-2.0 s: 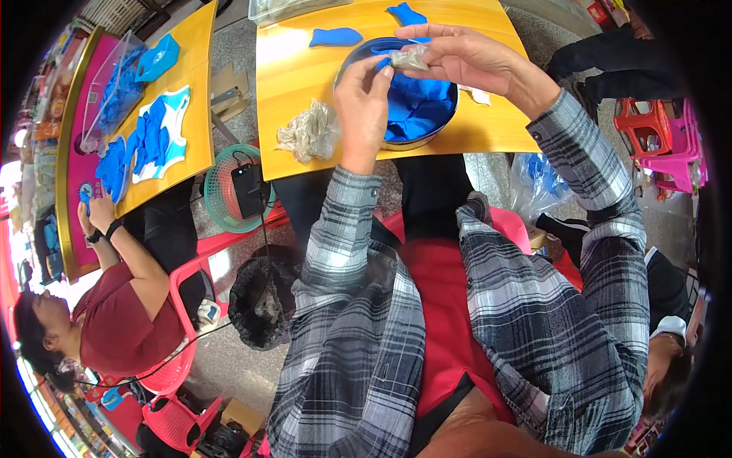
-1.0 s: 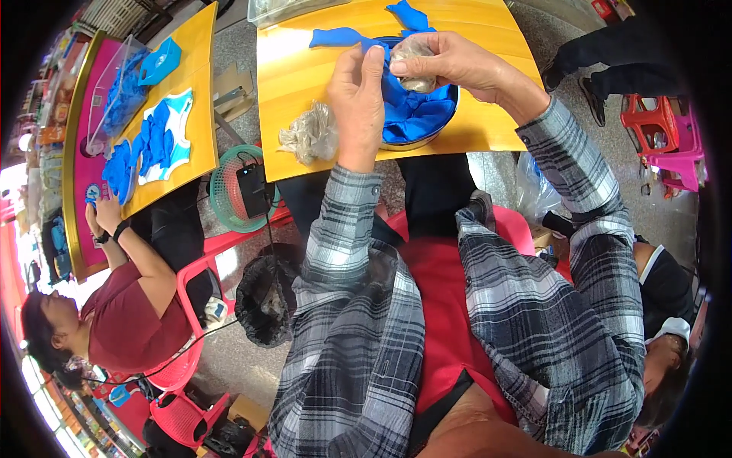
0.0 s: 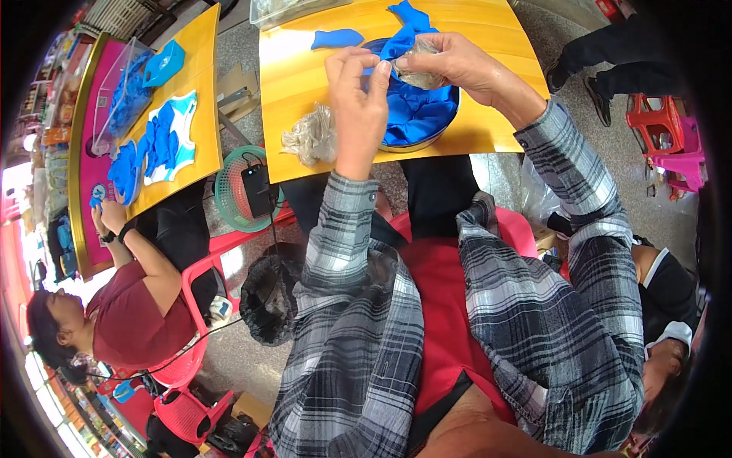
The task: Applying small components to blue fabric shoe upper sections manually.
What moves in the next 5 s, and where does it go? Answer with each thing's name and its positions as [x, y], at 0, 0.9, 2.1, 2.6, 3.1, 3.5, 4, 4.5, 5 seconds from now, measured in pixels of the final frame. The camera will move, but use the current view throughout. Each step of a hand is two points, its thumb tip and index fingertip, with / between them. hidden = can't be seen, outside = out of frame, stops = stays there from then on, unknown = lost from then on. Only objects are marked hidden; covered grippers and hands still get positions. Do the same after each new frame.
small clear plastic packet of beige filling: [421, 66] [417, 62] [418, 66] [407, 69] [406, 61] [407, 59] [398, 55] [403, 61] [397, 65]
blue fish-shaped fabric piece: [396, 47] [393, 46] [388, 51] [377, 54] [377, 55] [372, 54] [369, 55] [375, 72] [364, 71]
left hand: [391, 68]/[383, 66] [397, 73]/[380, 73] [389, 79]/[380, 66] [380, 67]/[384, 70] [381, 70]/[386, 71] [383, 71]/[389, 72] [384, 70]/[391, 69] [393, 89]/[371, 64] [377, 86]/[362, 68]
right hand: [401, 64]/[400, 61] [399, 57]/[410, 61] [394, 61]/[403, 64] [391, 62]/[392, 56] [390, 69]/[400, 52] [393, 67]/[393, 45] [391, 75]/[386, 50] [386, 53]/[383, 61] [390, 74]/[385, 54]

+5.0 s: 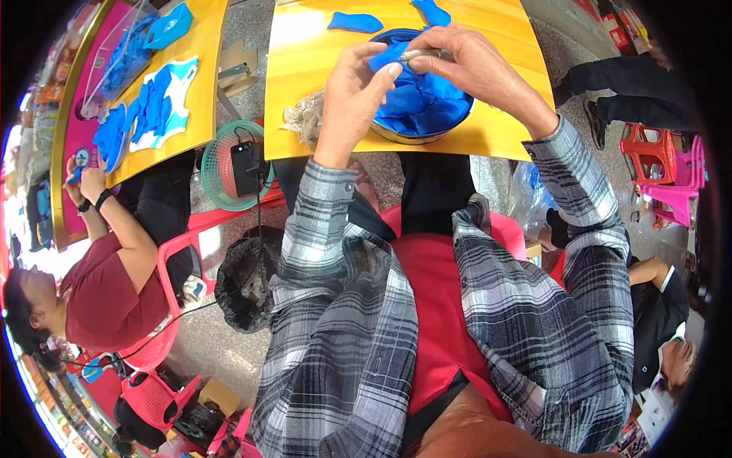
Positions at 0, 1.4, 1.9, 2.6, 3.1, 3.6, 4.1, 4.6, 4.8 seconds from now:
small clear plastic packet of beige filling: [423, 56] [423, 49] [419, 49] [423, 54] [427, 59] [422, 65] [421, 45] [435, 37] [433, 46]
blue fish-shaped fabric piece: [389, 56] [396, 39] [398, 41] hidden hidden hidden [400, 48] [395, 45] [395, 45]
left hand: [402, 73]/[388, 53] [398, 50]/[390, 55] [399, 62]/[380, 57] [397, 65]/[406, 56] [398, 76]/[406, 68] [404, 76]/[404, 66] [402, 62]/[399, 57] [375, 50]/[350, 41] [379, 64]/[381, 61]
right hand: [416, 63]/[412, 43] [405, 46]/[416, 34] [412, 50]/[415, 42] [409, 50]/[416, 42] [408, 57]/[415, 52] [419, 72]/[405, 60] [413, 64]/[402, 40] [422, 58]/[417, 39] [425, 57]/[424, 43]

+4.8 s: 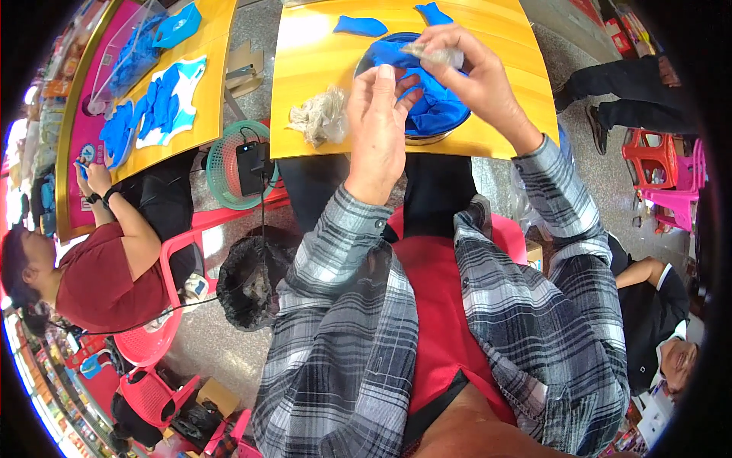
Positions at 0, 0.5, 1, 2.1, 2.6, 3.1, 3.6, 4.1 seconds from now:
small clear plastic packet of beige filling: [437, 54] [411, 80] [418, 103] [414, 92] [399, 84] [403, 85] [400, 79] [416, 60]
blue fish-shaped fabric piece: [393, 54] [393, 54] [393, 54] [408, 56] [397, 47] [406, 51] stops
left hand: [385, 70]/[387, 67] [392, 66]/[391, 64] [409, 81]/[403, 75] [413, 72]/[399, 75] [400, 55]/[396, 44] [399, 65]/[397, 63] [400, 70]/[392, 70] [384, 42]/[403, 50]
right hand: [429, 64]/[429, 51] [438, 73]/[425, 52] [419, 85]/[428, 89] [415, 77]/[429, 82] [416, 82]/[423, 68] [421, 73]/[429, 77] [412, 78]/[417, 76] [413, 66]/[415, 43]

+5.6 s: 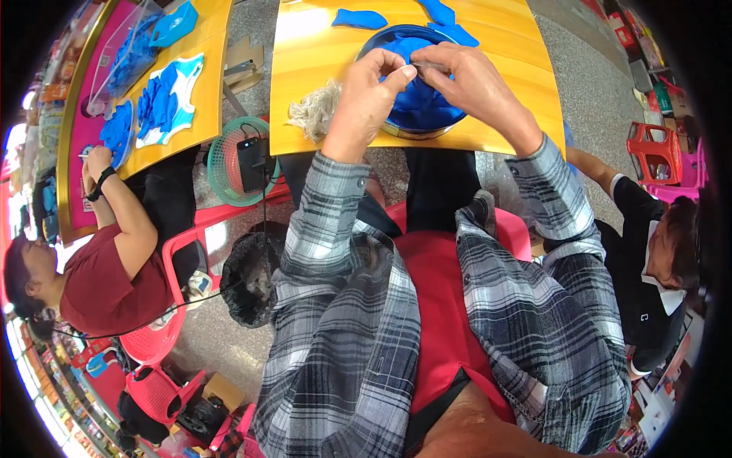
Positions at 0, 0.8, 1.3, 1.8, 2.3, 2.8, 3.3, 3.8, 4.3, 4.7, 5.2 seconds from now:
small clear plastic packet of beige filling: [427, 69] [435, 82] [431, 52] [430, 59] [430, 70] [437, 51] [437, 74] [438, 76] [444, 63] [422, 74] [434, 86]
blue fish-shaped fabric piece: [406, 48] [406, 48] [424, 79] [423, 84] [406, 74] [401, 48] [411, 53] [419, 56] [426, 57] [414, 52] [427, 49]
left hand: [413, 72]/[406, 71] [405, 78]/[411, 76] [405, 64]/[412, 60] [410, 83]/[407, 63] [400, 58]/[398, 54] [424, 75]/[407, 76] [415, 72]/[413, 73] [419, 79]/[411, 78] [427, 78]/[417, 77] [414, 72]/[406, 74] [429, 80]/[418, 79]
right hand: [425, 67]/[420, 57] [458, 77]/[429, 57] [427, 63]/[417, 54] [435, 57]/[425, 64] [429, 84]/[417, 70] [433, 63]/[421, 50] [442, 78]/[428, 66] [435, 82]/[438, 69] [435, 66]/[435, 40] [433, 82]/[429, 65] [428, 72]/[429, 57]

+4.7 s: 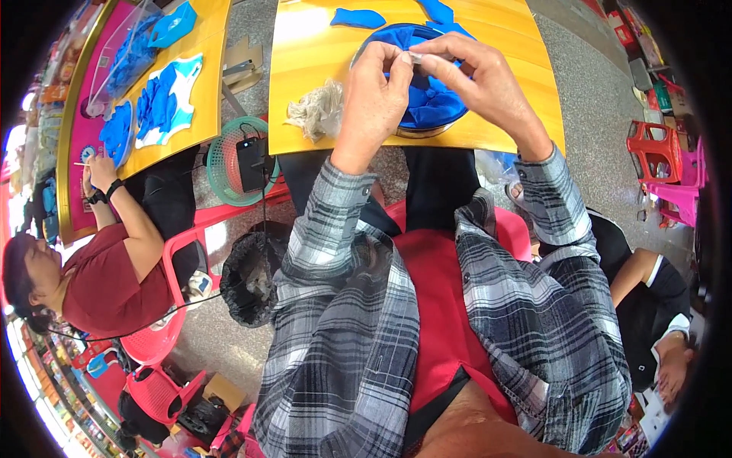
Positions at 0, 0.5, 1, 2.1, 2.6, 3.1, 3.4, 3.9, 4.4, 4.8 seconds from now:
small clear plastic packet of beige filling: [417, 62] [431, 74] [416, 62] [411, 61] [400, 65] [398, 57] stops
blue fish-shaped fabric piece: [409, 41] [424, 39] [400, 35] [394, 34] [405, 46] [396, 42] [389, 41] [395, 48] [386, 53] [400, 51]
left hand: [410, 60]/[402, 64] [425, 68]/[414, 67] [402, 54]/[392, 58] [404, 45]/[386, 37] [390, 54]/[379, 39] [399, 50]/[385, 36] [381, 45]/[369, 29] [386, 55]/[386, 37] [389, 51]/[379, 41] [396, 63]/[390, 46]
right hand: [428, 68]/[424, 52] [425, 61]/[426, 46] [435, 53]/[417, 50] [415, 56]/[410, 34] [417, 63]/[416, 52] [414, 66]/[413, 42] [405, 67]/[405, 46] [418, 60]/[407, 45] [408, 66]/[400, 47] [425, 56]/[413, 43]

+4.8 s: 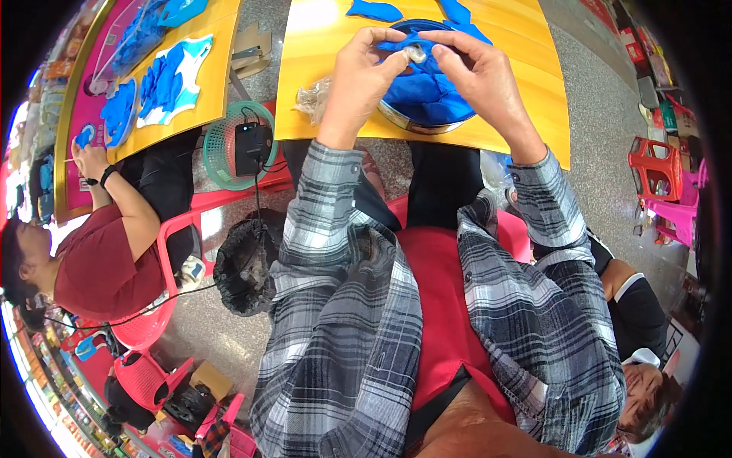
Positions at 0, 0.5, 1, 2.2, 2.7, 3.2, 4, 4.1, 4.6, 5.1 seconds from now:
blue fish-shaped fabric piece: [413, 47] [426, 48] [420, 48] [433, 47] [428, 46] [417, 51] [416, 39] [422, 36] [433, 36] [413, 54]
left hand: [408, 58]/[404, 41] [393, 51]/[392, 43] [410, 56]/[398, 41] [430, 74]/[419, 52] [411, 51]/[410, 47] [411, 44]/[412, 40] [379, 37]/[381, 21] [383, 33]/[391, 20] [386, 36]/[386, 23] [408, 62]/[403, 39]
right hand: [438, 53]/[427, 40] [437, 47]/[426, 31] [447, 44]/[433, 35] [438, 31]/[430, 31] [444, 33]/[429, 29] [428, 48]/[422, 36] [447, 26]/[450, 30] [447, 24]/[448, 28] [466, 19]/[458, 28] [440, 48]/[435, 42]

